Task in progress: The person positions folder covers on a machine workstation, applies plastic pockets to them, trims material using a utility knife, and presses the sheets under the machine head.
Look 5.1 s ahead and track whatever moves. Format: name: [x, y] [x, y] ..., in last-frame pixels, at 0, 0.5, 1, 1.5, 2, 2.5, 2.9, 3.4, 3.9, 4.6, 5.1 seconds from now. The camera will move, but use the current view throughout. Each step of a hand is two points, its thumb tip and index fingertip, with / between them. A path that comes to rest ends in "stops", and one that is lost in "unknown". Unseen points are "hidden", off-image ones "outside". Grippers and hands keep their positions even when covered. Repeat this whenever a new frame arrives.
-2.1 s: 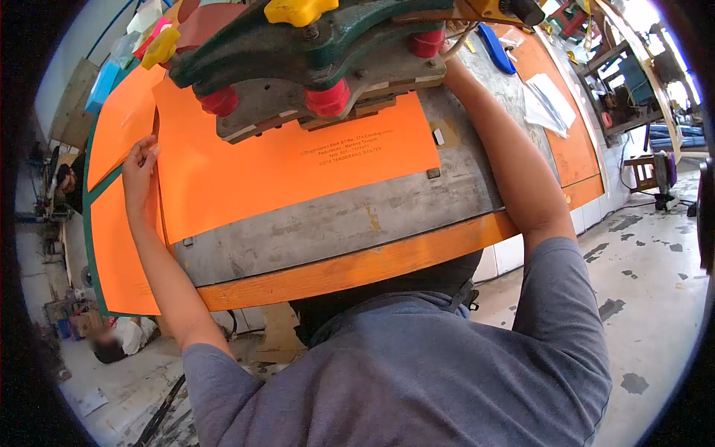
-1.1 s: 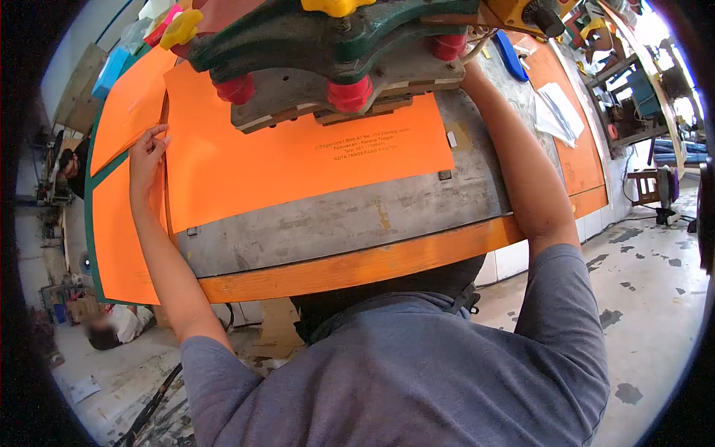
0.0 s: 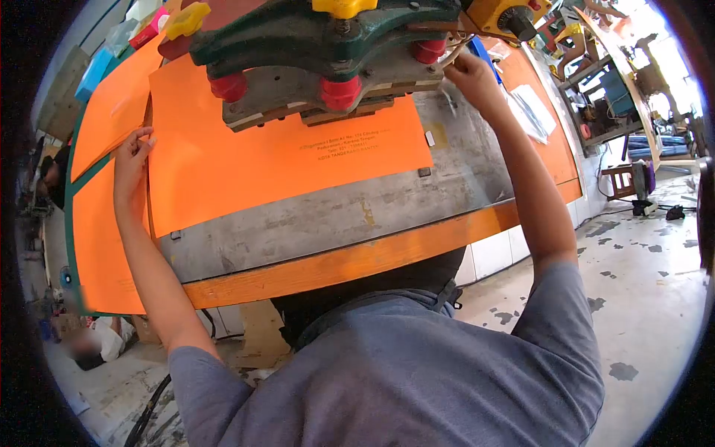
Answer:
left hand: [152, 138]/[151, 129] [155, 133]/[153, 128] [153, 138]/[151, 133] [156, 134]/[156, 129] [154, 136]/[151, 126] [158, 135]/[154, 126] [157, 137]/[153, 128] [158, 139]/[155, 130] [157, 140]/[154, 134] [85, 149]/[87, 152] [33, 254]/[34, 253]
right hand: [439, 67]/[441, 66] [424, 167]/[435, 135] [419, 167]/[431, 137] [425, 165]/[434, 137] [426, 171]/[427, 154] [434, 166]/[433, 157] [435, 161]/[434, 152] [436, 162]/[436, 156] [434, 167]/[435, 163] [443, 211]/[464, 221] [437, 222]/[460, 222]

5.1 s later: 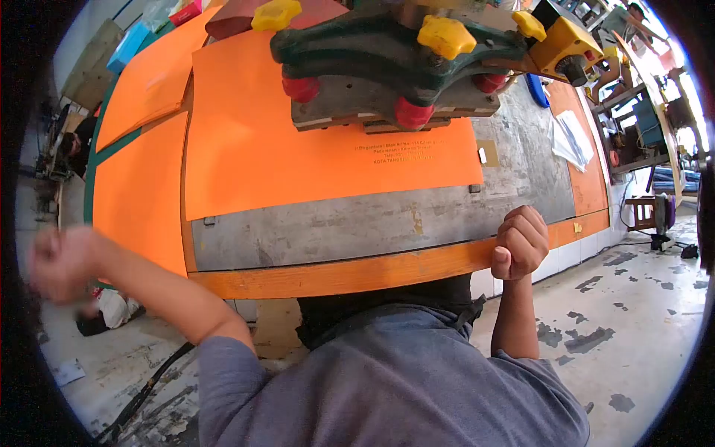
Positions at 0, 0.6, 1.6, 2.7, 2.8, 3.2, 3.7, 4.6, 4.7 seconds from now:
clear plastic pocket: hidden hidden [566, 136] [590, 146] [591, 144] [590, 144] [596, 149] [616, 177] [622, 183]
left hand: [46, 224]/[47, 223] [389, 232]/[379, 195] [380, 216]/[375, 194] [373, 209]/[375, 192] [373, 209]/[375, 193] [374, 209]/[376, 194] [372, 209]/[376, 194] [372, 216]/[376, 204] [372, 218]/[376, 206]
right hand: [489, 241]/[505, 243] [511, 190]/[512, 185] [578, 133]/[580, 137] [614, 143]/[594, 151] [613, 142]/[593, 149] [612, 141]/[593, 147] [619, 148]/[599, 149] [640, 177]/[622, 169] [645, 186]/[628, 176]

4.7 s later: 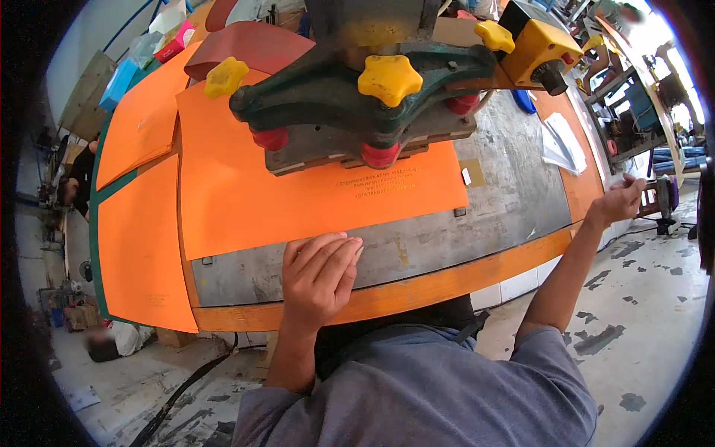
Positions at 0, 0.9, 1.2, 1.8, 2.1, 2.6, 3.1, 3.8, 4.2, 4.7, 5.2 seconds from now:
clear plastic pocket: [618, 182] [394, 237] stops
left hand: [355, 254]/[357, 242] [371, 255]/[365, 231] [370, 253]/[365, 229] stops
right hand: [643, 182]/[624, 174] [416, 232]/[421, 220] [409, 229]/[411, 211] [406, 230]/[410, 210] stops

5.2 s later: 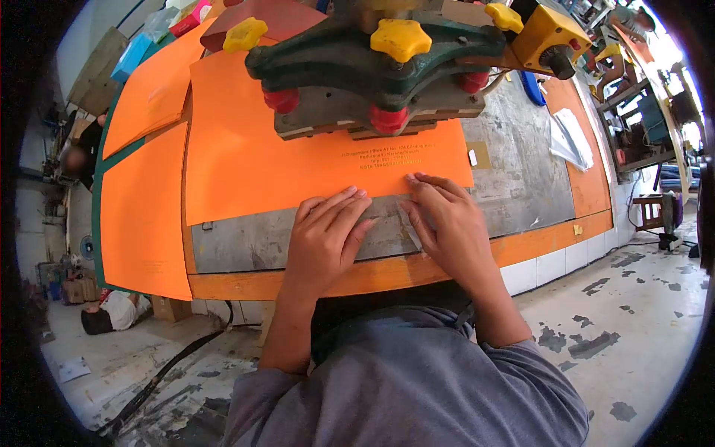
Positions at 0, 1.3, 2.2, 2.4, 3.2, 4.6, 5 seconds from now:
clear plastic pocket: [392, 212] [391, 211] [392, 188] [389, 165] [391, 166] [389, 159] [387, 161]
left hand: [370, 222]/[367, 200] [370, 221]/[365, 195] [364, 182]/[356, 181] [357, 171]/[358, 166] [360, 186]/[369, 158] [362, 184]/[356, 138] [356, 179]/[357, 152]
right hand: [407, 206]/[415, 188] [406, 207]/[413, 184] [419, 184]/[421, 177] [425, 161]/[421, 155] [414, 186]/[418, 161] [415, 179]/[421, 154] [414, 180]/[421, 152]

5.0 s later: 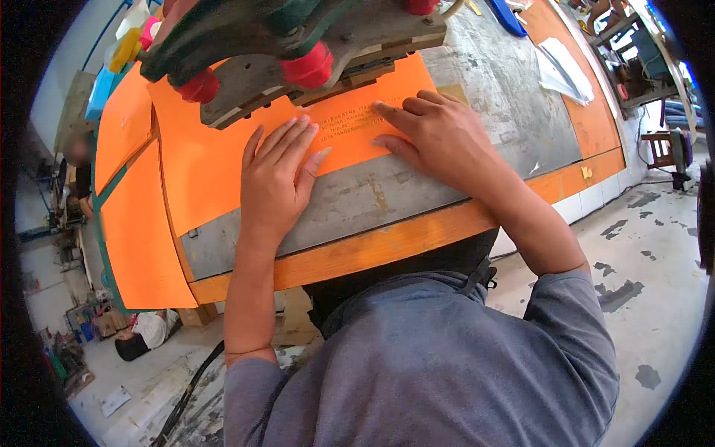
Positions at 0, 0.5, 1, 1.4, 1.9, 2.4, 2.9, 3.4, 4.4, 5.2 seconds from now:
right hand: [380, 142]/[383, 109] [379, 142]/[384, 109] [381, 141]/[381, 103] [376, 143]/[381, 106] [376, 142]/[383, 106] [376, 142]/[379, 104] [377, 142]/[380, 104] [377, 144]/[379, 104] [378, 143]/[377, 97] [377, 143]/[377, 95]

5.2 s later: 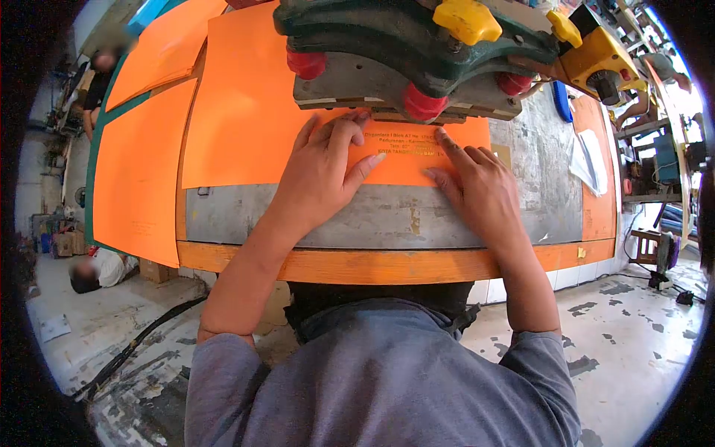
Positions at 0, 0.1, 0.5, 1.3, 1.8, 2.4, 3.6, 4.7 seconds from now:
left hand: [374, 161]/[354, 142] [373, 160]/[354, 140] [374, 160]/[352, 136] [385, 212]/[375, 189] [385, 217]/[376, 192] [385, 217]/[373, 195] [388, 217]/[377, 193] [388, 219]/[379, 192]
right hand: [429, 174]/[443, 131] [429, 174]/[444, 130] [431, 173]/[444, 131] [432, 210]/[442, 187] [430, 199]/[435, 185] [436, 197]/[440, 183] [433, 197]/[434, 178] [436, 196]/[435, 177]

